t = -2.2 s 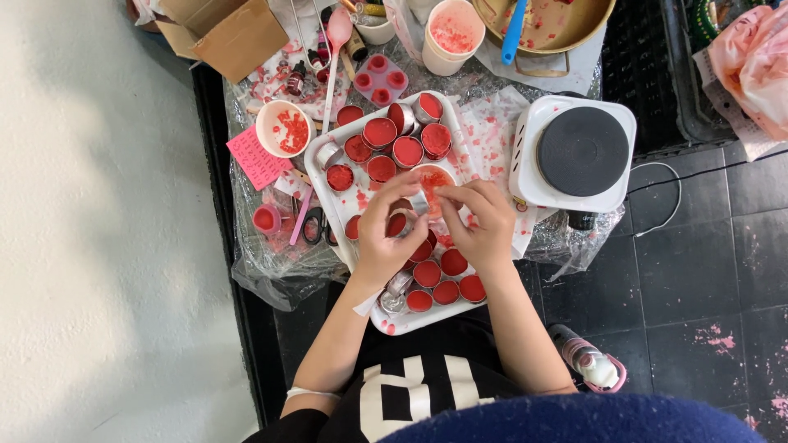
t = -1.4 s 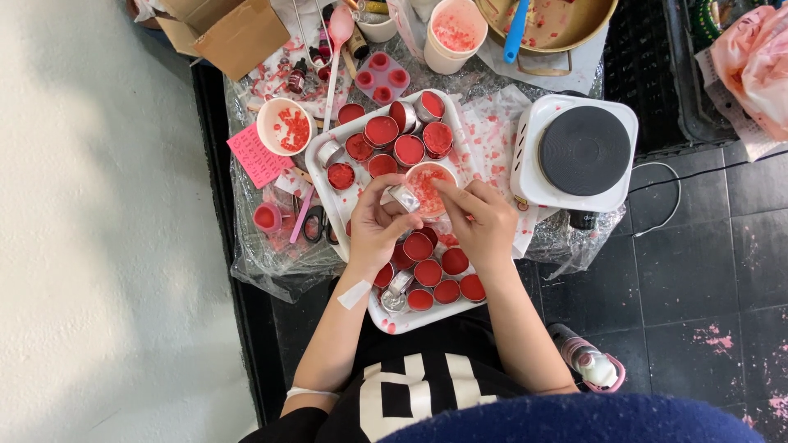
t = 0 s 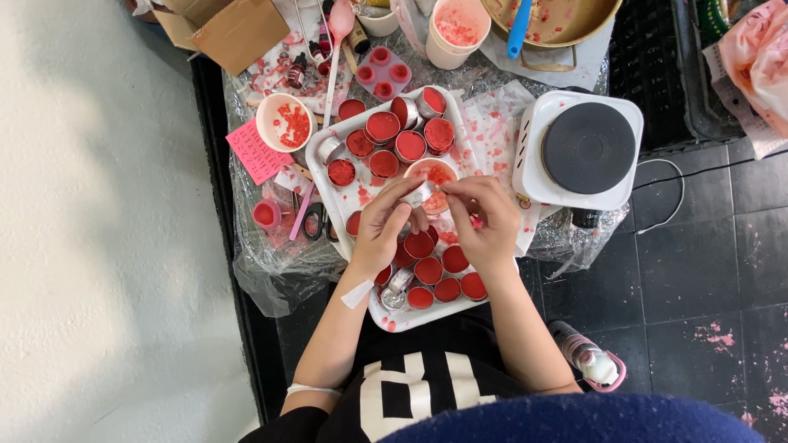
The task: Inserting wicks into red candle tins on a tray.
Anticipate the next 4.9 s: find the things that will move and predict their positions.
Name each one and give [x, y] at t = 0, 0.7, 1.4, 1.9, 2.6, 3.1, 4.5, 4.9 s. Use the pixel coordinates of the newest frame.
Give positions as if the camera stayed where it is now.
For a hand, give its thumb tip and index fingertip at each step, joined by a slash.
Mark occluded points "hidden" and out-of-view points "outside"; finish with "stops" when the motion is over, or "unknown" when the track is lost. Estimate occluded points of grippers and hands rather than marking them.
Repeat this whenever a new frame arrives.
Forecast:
red wax tealight tin: [417, 194] [426, 197] [428, 196] [425, 192] [424, 193] [422, 190] [382, 206] [387, 263]
left hand: [407, 205]/[422, 180] [418, 211]/[432, 187] [427, 210]/[432, 183] [428, 210]/[432, 185] [431, 211]/[433, 184] [426, 209]/[428, 182] [395, 220]/[376, 184] [402, 283]/[384, 240]

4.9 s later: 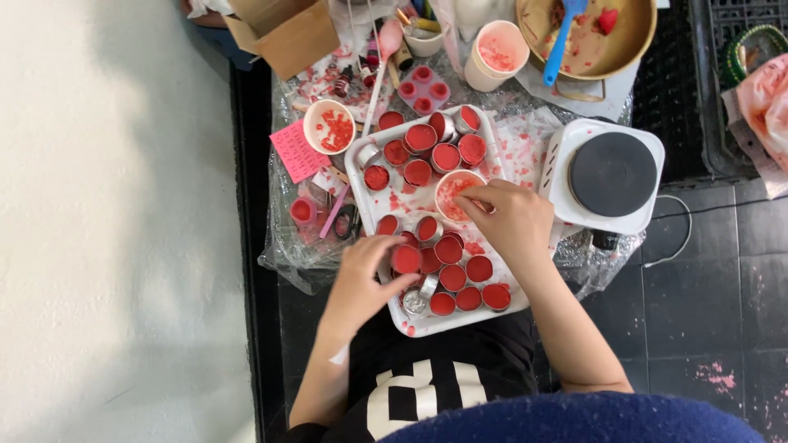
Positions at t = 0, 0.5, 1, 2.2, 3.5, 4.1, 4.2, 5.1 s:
red wax tealight tin: [406, 258] [404, 274] stops
rough-topped red wax tealight tin: [376, 177] [376, 177] [384, 192] [441, 198] [442, 200] [438, 199] [438, 199] [430, 200]
left hand: [418, 281]/[403, 240] [385, 195]/[358, 169] [394, 207]/[382, 175] [446, 211]/[443, 168] [451, 220]/[454, 186] [446, 216]/[445, 185] [446, 217]/[444, 186] [442, 214]/[439, 184]

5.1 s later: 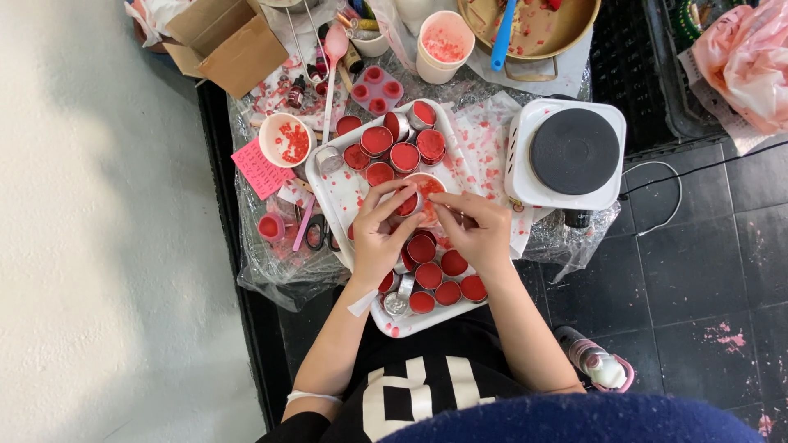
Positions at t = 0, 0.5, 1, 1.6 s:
left hand: [421, 216]/[415, 186] [410, 218]/[407, 186] [402, 215]/[409, 195] [403, 216]/[408, 193]

